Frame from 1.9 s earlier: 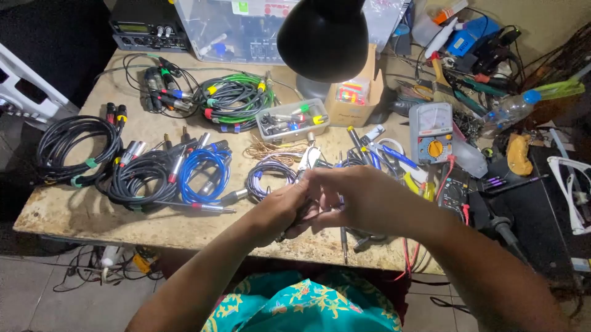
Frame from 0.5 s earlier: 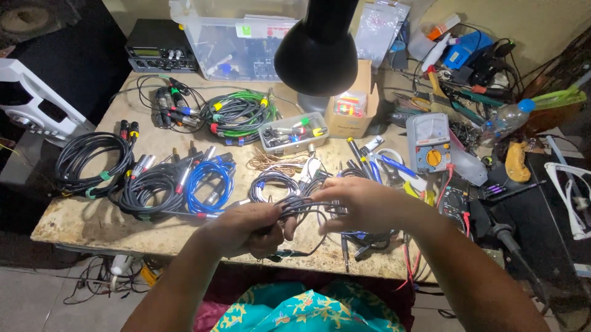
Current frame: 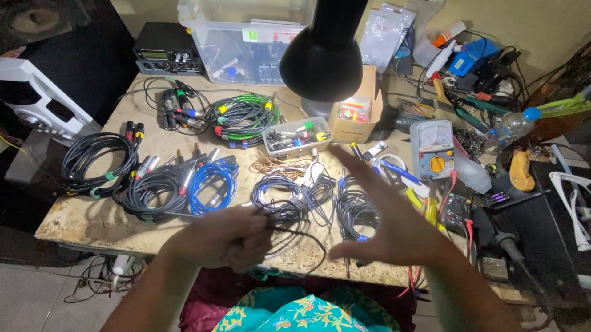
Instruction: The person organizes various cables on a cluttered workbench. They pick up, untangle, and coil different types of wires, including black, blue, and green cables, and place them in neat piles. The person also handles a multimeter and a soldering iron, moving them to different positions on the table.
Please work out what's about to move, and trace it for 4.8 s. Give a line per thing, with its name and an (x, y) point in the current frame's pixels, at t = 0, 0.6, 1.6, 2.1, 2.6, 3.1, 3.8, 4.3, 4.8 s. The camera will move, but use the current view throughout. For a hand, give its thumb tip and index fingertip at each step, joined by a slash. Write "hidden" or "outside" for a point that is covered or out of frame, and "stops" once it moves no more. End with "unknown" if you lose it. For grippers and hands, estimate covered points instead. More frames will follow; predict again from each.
dark blue braided cable: (284, 236) (295, 231) (82, 168) (246, 253) (235, 242) (202, 191) (288, 229) (302, 227) (313, 240)
left hand: (259, 223)/(243, 242) (285, 215)/(282, 244) outside (246, 187)/(258, 207) (187, 207)/(187, 248) (167, 158)/(183, 186) (282, 194)/(293, 229) (273, 181)/(299, 209) (269, 260)/(314, 211)
right hand: (328, 261)/(333, 151) (297, 205)/(290, 204) (361, 170)/(356, 169) (286, 289)/(286, 296) (342, 176)/(332, 176) (342, 286)/(341, 290) (307, 196)/(296, 192) (311, 194)/(297, 195) (308, 201)/(301, 208)

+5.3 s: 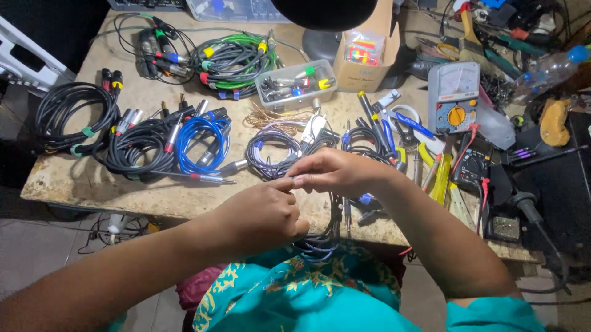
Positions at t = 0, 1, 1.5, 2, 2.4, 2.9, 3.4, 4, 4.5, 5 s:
dark blue braided cable: (319, 226) (301, 189) (303, 183) (303, 184) (310, 184) (302, 186) (293, 179) stops
left hand: (295, 219)/(291, 221) (314, 235)/(295, 221) (324, 234)/(294, 221) (327, 233)/(299, 220) (315, 211)/(313, 209) (316, 213)/(311, 205) (306, 200)/(306, 193) (310, 203)/(308, 196) (307, 196)/(309, 187) (312, 203)/(315, 191)
right hand: (295, 180)/(284, 184) (330, 219)/(321, 211) (342, 210)/(332, 203) (330, 222)/(333, 207) (338, 211)/(346, 204) (337, 210)/(340, 211) (330, 204)/(328, 196) (324, 202)/(321, 204) (332, 203)/(322, 196) (327, 188)/(324, 188)

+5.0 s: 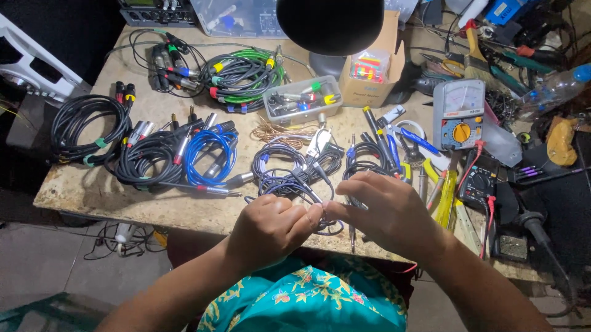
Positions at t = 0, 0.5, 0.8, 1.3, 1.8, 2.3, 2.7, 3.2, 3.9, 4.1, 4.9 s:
dark blue braided cable: (297, 196) (299, 189) (306, 189) (317, 205) (324, 204) (318, 207) (318, 202) (317, 193) (318, 206) stops
left hand: (317, 219)/(320, 206) (318, 206)/(314, 207) (312, 195)/(321, 187) (312, 207)/(309, 190) (325, 204)/(325, 200) (328, 206)/(328, 189) (311, 191)/(317, 187) (309, 200)/(313, 189) (308, 199)/(308, 201) (306, 195)/(310, 199) (307, 194)/(307, 197)
right hand: (332, 204)/(329, 204) (327, 204)/(336, 214) (326, 201)/(329, 205) (314, 229)/(325, 187) (338, 204)/(334, 195) (331, 193)/(324, 191) (324, 199)/(327, 190) (324, 201)/(323, 201) (322, 198)/(319, 197) (319, 202)/(318, 200) (321, 211)/(317, 198)

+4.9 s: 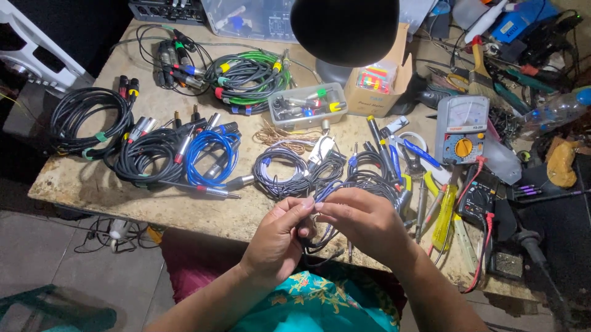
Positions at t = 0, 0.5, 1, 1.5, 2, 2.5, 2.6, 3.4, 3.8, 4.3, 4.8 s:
dark blue braided cable: (319, 214) (319, 201) (295, 187) (293, 190) (303, 193) (302, 195) (305, 193) (311, 210) (309, 204) (301, 202) (302, 213)
left hand: (308, 201)/(308, 204) (312, 217)/(308, 208) (322, 218)/(304, 210) (305, 211)/(300, 205) (308, 218)/(302, 209) (300, 211)/(300, 203) (299, 211)/(299, 202) (313, 223)/(313, 203) (315, 224)/(316, 209) (290, 220)/(293, 204) (304, 228)/(307, 218)
right hand: (321, 219)/(319, 206) (329, 221)/(329, 214) (327, 207)/(324, 220) (317, 209)/(312, 206) (321, 216)/(319, 214) (313, 216)/(315, 202) (312, 218)/(319, 203) (325, 210)/(321, 200) (328, 209)/(325, 220) (309, 216)/(307, 202) (313, 222)/(313, 223)

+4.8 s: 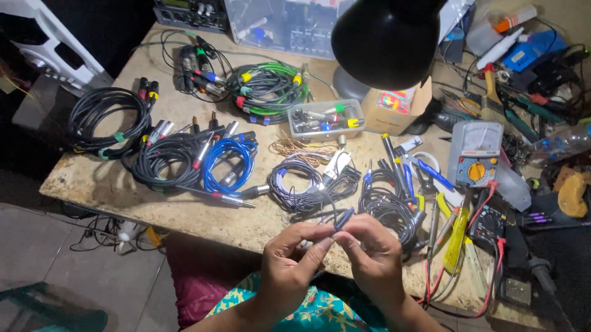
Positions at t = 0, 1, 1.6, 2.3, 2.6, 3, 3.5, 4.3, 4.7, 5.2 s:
dark blue braided cable: (328, 226) (359, 233) (291, 207) (240, 184) (227, 184) (229, 185) (220, 184) (252, 187) (310, 210) (208, 204)
thin black USB cable coil with blue strap: (390, 214) (390, 214) (390, 214) (392, 217) (461, 210) (387, 214) (449, 193) (383, 199) (360, 212) (246, 194)
black jack cable coil with green strap: hidden hidden hidden hidden (396, 223) (396, 223) (396, 223) (370, 217) (355, 213) (235, 171)
left hand: (331, 241)/(334, 231) (330, 262)/(335, 247) (259, 209)/(272, 204) (213, 174)/(217, 183) (191, 172)/(200, 182) (192, 175)/(205, 199) (187, 174)/(202, 193) (245, 190)/(250, 204) (327, 219)/(339, 215) (238, 200)/(226, 188)
right hand: (338, 236)/(337, 236) (361, 226)/(349, 226) (402, 245)/(379, 221) (412, 227)/(411, 221) (454, 212)/(458, 209) (367, 244)/(378, 223) (445, 210)/(439, 215) (346, 233)/(367, 202) (349, 246)/(352, 211) (353, 194)/(361, 178)

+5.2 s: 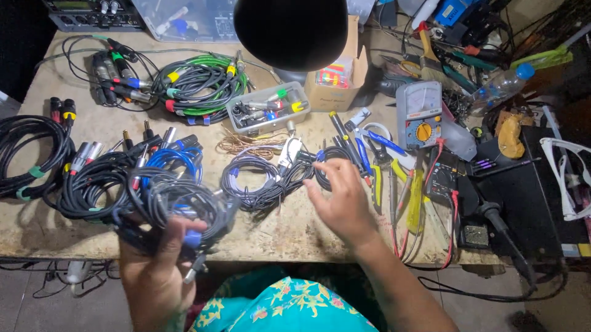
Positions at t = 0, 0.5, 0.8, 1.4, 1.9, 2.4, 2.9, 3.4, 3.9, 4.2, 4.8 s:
dark blue braided cable: (143, 232) (101, 222) (99, 223) (45, 234) (17, 248) (19, 246) (18, 250) (20, 246) (12, 249) (1, 262) (69, 249)
thin black USB cable coil with blue strap: (187, 210) (155, 210) (156, 208) (119, 218) (94, 225) (93, 224) (85, 225) (93, 223) (82, 228) (81, 237) (121, 233)
black jack cable coil with green strap: (162, 192) (124, 179) (125, 178) (79, 186) (47, 200) (45, 202) (39, 203) (46, 203) (37, 205) (27, 218) (83, 222)
short black patch cable with red plug and blue strap: (332, 161) (353, 168) (352, 166) (330, 167) (333, 185) stops
gray-black bundled cable: (288, 180) (288, 180) (288, 180) (288, 180) (284, 179) (349, 153) (391, 145) (372, 167) (354, 148) (344, 154) (344, 154)
small thin black cable coil: (250, 180) (250, 180) (250, 180) (250, 180) (250, 180) (250, 180) (250, 180) (250, 180) (250, 180) (250, 180) (278, 158)
left hand: (176, 221)/(163, 209) (139, 210)/(119, 207) (138, 211)/(120, 204) (88, 225)/(77, 217) (64, 233)/(55, 228) (63, 233)/(57, 227) (56, 232)/(56, 232) (62, 234)/(67, 233) (54, 239)/(41, 234) (48, 247)/(42, 241) (116, 244)/(111, 221)
right hand: (307, 183)/(313, 164) (384, 156)/(368, 167) (397, 156)/(384, 156) (314, 185)/(314, 171) (286, 196)/(278, 181) (362, 147)/(352, 141) (410, 131)/(378, 123) (380, 152)/(361, 144) (353, 150)/(367, 131) (274, 184)/(279, 168) (287, 155)/(280, 160)

